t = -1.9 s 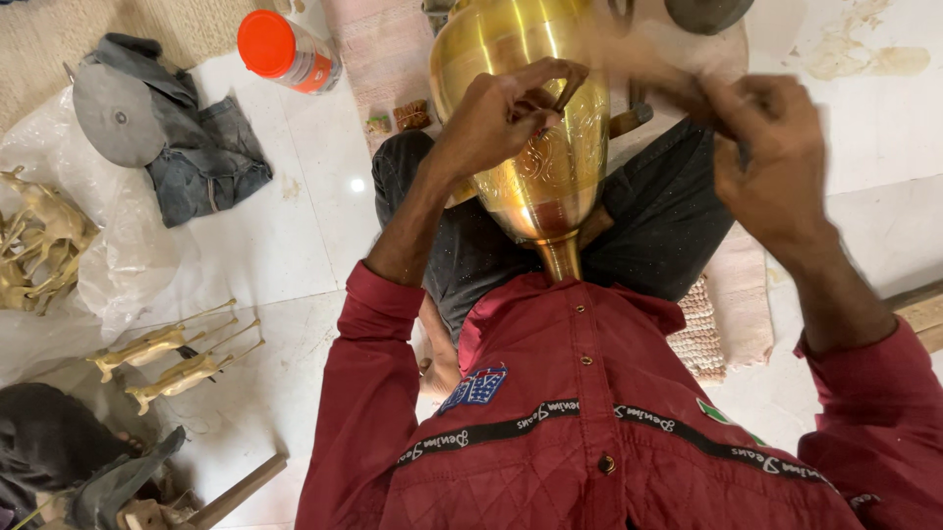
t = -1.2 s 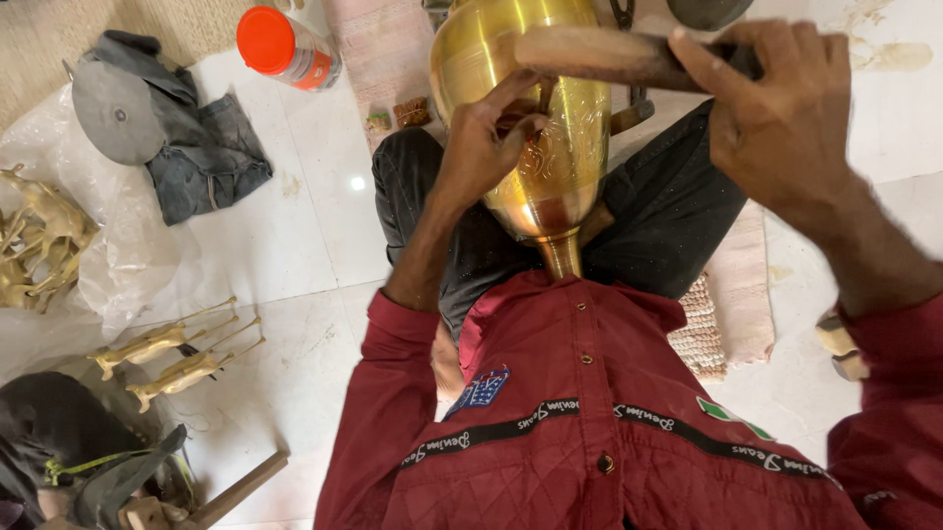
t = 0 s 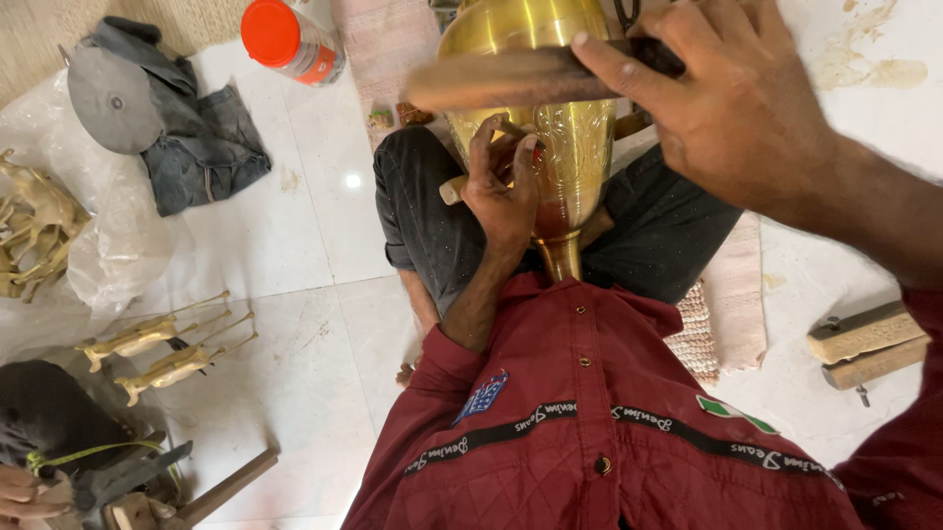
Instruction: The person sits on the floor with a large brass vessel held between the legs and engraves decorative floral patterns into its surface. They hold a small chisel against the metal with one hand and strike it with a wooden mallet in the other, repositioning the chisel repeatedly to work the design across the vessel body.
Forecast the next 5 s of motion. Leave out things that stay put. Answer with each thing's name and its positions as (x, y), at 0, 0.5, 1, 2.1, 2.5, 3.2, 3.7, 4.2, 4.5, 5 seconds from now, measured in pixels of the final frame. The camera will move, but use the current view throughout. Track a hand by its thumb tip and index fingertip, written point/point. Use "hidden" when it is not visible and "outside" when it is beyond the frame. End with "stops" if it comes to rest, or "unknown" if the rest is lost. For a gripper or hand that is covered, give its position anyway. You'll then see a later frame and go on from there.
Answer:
small engraving chisel: (520, 134) (530, 122) (561, 116) (526, 112) (538, 109) (566, 102) (578, 118) (587, 138) (568, 118) (555, 117)
flat wooden mallet: (557, 74) (645, 68) (691, 83) (623, 28) (641, 55) (662, 87) (691, 119) (721, 163) (649, 171) (656, 123)
left hand: (530, 144)/(500, 117) (537, 136)/(517, 96) (547, 140)/(558, 88) (534, 126)/(514, 79) (533, 132)/(524, 80) (554, 123)/(570, 75) (556, 134)/(594, 90) (564, 139)/(608, 114) (554, 129)/(581, 86) (550, 145)/(558, 93)
right hand: (648, 88)/(605, 62) (699, 81)/(643, 60) (723, 140)/(714, 84) (714, 68)/(664, 27) (713, 61)/(647, 30) (709, 133)/(698, 77) (697, 171)/(721, 111) (683, 215)/(721, 166) (660, 220)/(667, 161) (700, 170)/(689, 115)

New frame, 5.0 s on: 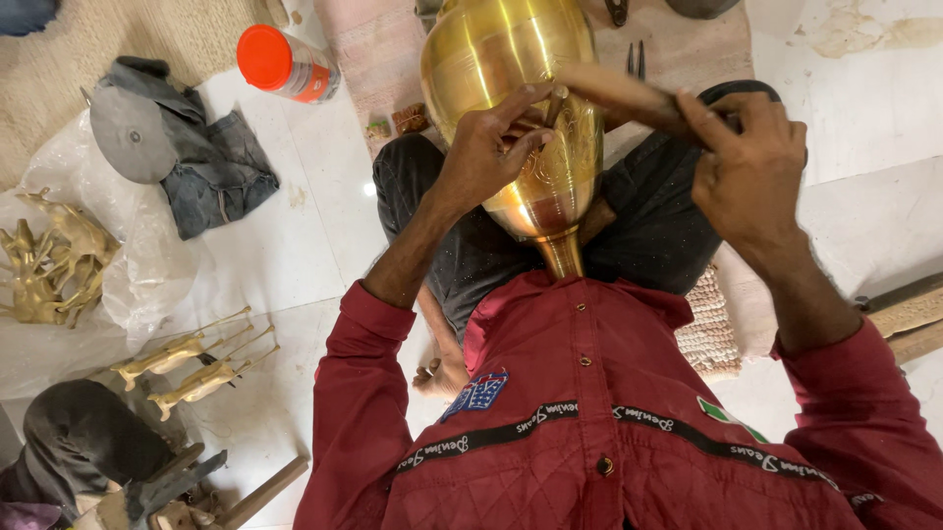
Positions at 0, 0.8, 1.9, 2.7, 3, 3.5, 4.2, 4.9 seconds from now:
small engraving chisel: (553, 112) (587, 140) (590, 156) (541, 110) (542, 108) (549, 105) (552, 104) (575, 130)
flat wooden mallet: (657, 109) (720, 167) (664, 192) (650, 116) (665, 90) (678, 63) (654, 120) (704, 131)
left hand: (550, 140)/(553, 87) (567, 140)/(615, 114) (566, 152)/(608, 143) (538, 129)/(534, 75) (539, 128)/(535, 76) (543, 129)/(549, 77) (548, 128)/(560, 80) (552, 147)/(585, 105)
right hand: (707, 153)/(690, 97) (688, 213)/(735, 164) (675, 233)/(708, 190) (698, 162)/(674, 110) (718, 107)/(684, 75) (697, 95)/(658, 44) (696, 162)/(676, 110) (692, 177)/(698, 116)

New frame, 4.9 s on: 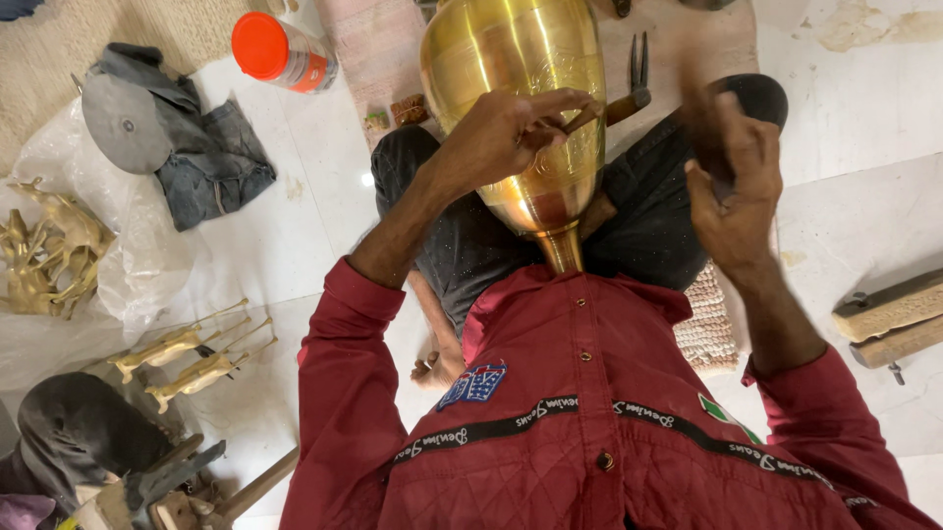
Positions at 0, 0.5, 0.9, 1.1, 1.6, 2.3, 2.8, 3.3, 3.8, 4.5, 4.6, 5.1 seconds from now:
small engraving chisel: (576, 122) (584, 124) (365, 52) (399, 35) (410, 25) (409, 57) (400, 54) (551, 95) (557, 93) (569, 93) (571, 94) (581, 95)
flat wooden mallet: (706, 125) (678, 146) (616, 186) (607, 191) (592, 196) (599, 203) (625, 222) (647, 137) (653, 83) (674, 37) (655, 54) (686, 59)
left hand: (552, 139)/(586, 97) (563, 138)/(594, 99) (362, 32)/(370, 21) (386, 10)/(417, 6) outside (401, 31)/(424, 31) (407, 31)/(414, 41) (552, 117)/(558, 80) (554, 113)/(560, 56) (563, 117)/(577, 63) (563, 116)/(580, 60) (568, 117)/(588, 59)
right hand: (692, 171)/(700, 110) (704, 193)/(712, 136) (584, 234)/(591, 223) (576, 237)/(575, 226) (566, 236)/(552, 226) (577, 260)/(561, 233) (591, 264)/(577, 234) (665, 188)/(683, 112) (690, 130)/(687, 67) (690, 108)/(678, 39) (698, 108)/(691, 37) (697, 118)/(708, 31)

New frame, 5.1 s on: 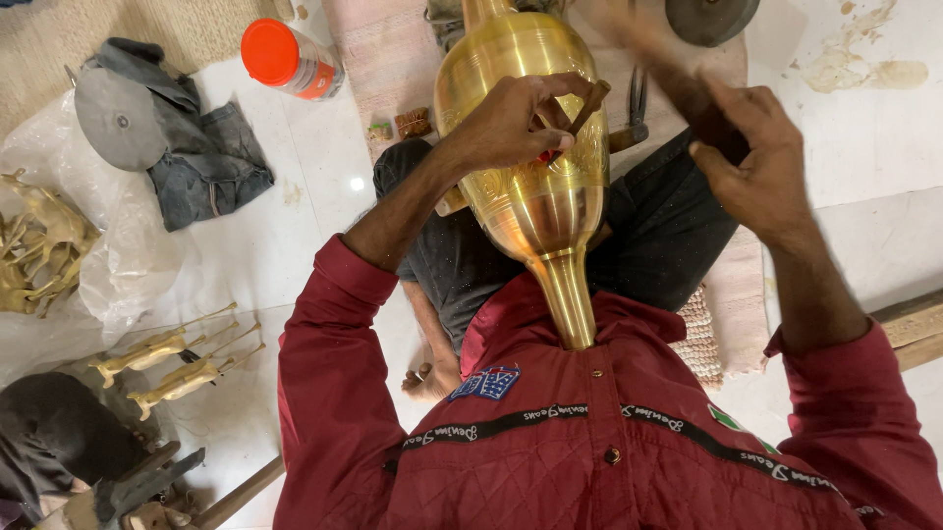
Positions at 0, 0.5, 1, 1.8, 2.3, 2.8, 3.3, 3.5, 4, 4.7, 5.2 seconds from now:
small engraving chisel: (581, 118) (587, 125) (589, 130) (589, 147) (587, 154) (577, 139) (583, 147) (580, 154) (576, 168) (579, 127) (584, 128)
flat wooden mallet: (684, 91) (720, 93) (742, 97) (673, 141) (715, 161) (738, 132) (669, 157) (723, 135) (759, 151) (661, 164) (727, 118)
left hand: (568, 139)/(589, 85) (573, 145)/(602, 95) (572, 150)/(603, 100) (570, 164)/(611, 123) (566, 168)/(607, 134) (561, 157)/(594, 118) (566, 161)/(599, 122) (561, 165)/(601, 131) (559, 169)/(601, 143) (569, 143)/(596, 88) (570, 148)/(598, 92)
right hand: (692, 147)/(706, 67) (693, 167)/(731, 89) (695, 172)/(731, 105) (691, 191)/(714, 130) (693, 201)/(736, 137) (699, 207)/(746, 145) (697, 214)/(702, 150) (693, 208)/(740, 145) (700, 222)/(752, 165) (678, 226)/(683, 167) (710, 190)/(738, 122)

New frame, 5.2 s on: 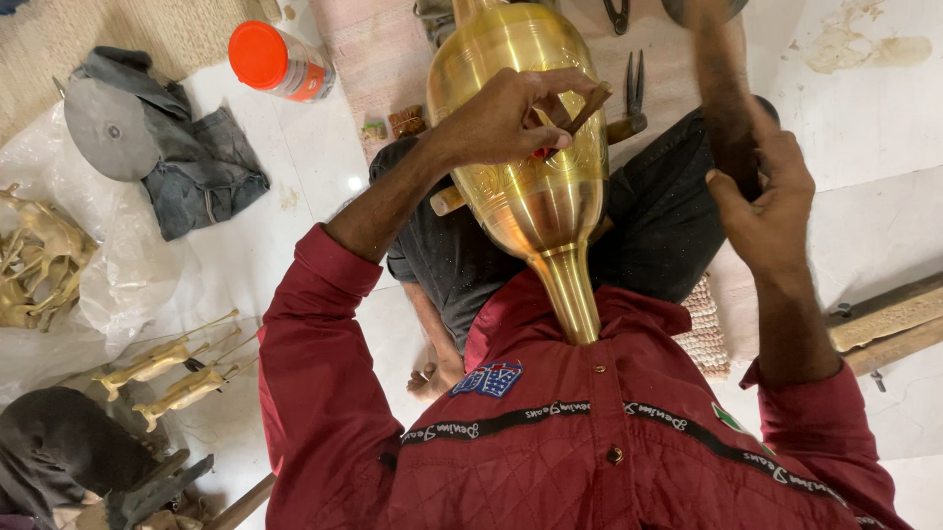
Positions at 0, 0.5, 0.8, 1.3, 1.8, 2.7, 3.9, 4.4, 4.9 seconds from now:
small engraving chisel: (581, 119) (593, 136) (595, 154) (588, 179) (600, 165) (597, 142) (520, 105) (519, 112) (545, 97)
flat wooden mallet: (726, 103) (719, 156) (759, 168) (667, 208) (660, 189) (704, 153) (636, 35) (612, 42) (646, 93)
left hand: (567, 140)/(594, 82) (576, 150)/(613, 107) (573, 168)/(619, 138) (570, 176)/(607, 174) (574, 173)/(617, 156) (576, 154)/(608, 133) (533, 124)/(518, 95) (531, 122)/(513, 93) (548, 111)/(547, 66)
right hand: (711, 178)/(738, 107) (698, 194)/(745, 130) (690, 223)/(736, 178) (681, 255)/(723, 214) (677, 247)/(689, 189) (719, 210)/(744, 153) (716, 59)/(663, 12) (710, 43)/(661, 5) (694, 126)/(674, 66)

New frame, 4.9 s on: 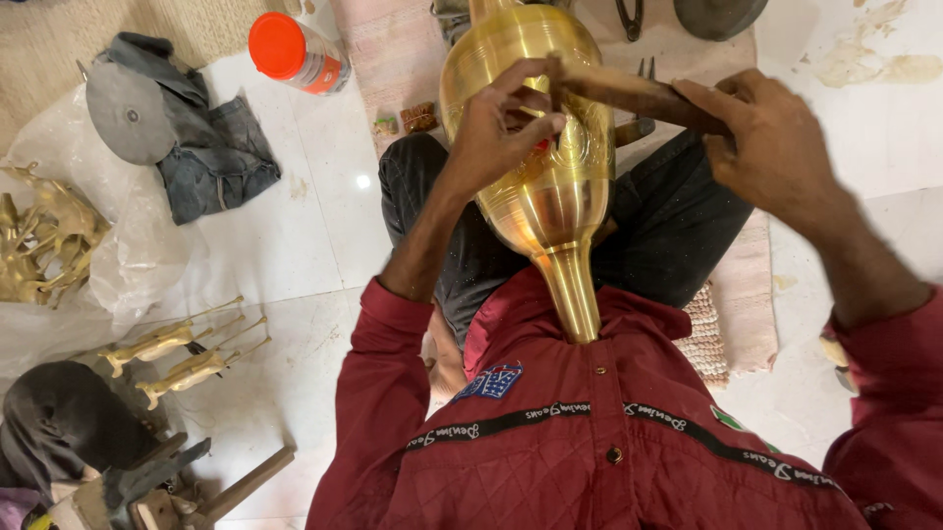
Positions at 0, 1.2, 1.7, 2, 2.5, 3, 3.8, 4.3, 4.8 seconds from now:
small engraving chisel: (556, 100) (592, 117) (587, 123) (590, 127) (602, 148) (603, 159) (600, 185) (594, 157) (569, 119)
flat wooden mallet: (656, 100) (686, 110) (666, 146) (724, 108) (752, 149) (746, 188) (748, 248) (678, 169) (769, 81)
left hand: (558, 114)/(559, 69) (581, 134)/(608, 84) (572, 143)/(601, 92) (576, 142)/(610, 97) (585, 166)/(626, 135) (583, 172)/(626, 143) (576, 185)/(614, 184) (575, 159)/(614, 143) (538, 131)/(579, 100)
right hand: (702, 135)/(685, 74) (711, 166)/(715, 100) (681, 203)/(685, 139) (695, 184)/(732, 113) (696, 216)/(725, 166) (687, 233)/(750, 199) (695, 251)/(720, 230) (711, 224)/(738, 172) (746, 141)/(792, 61)

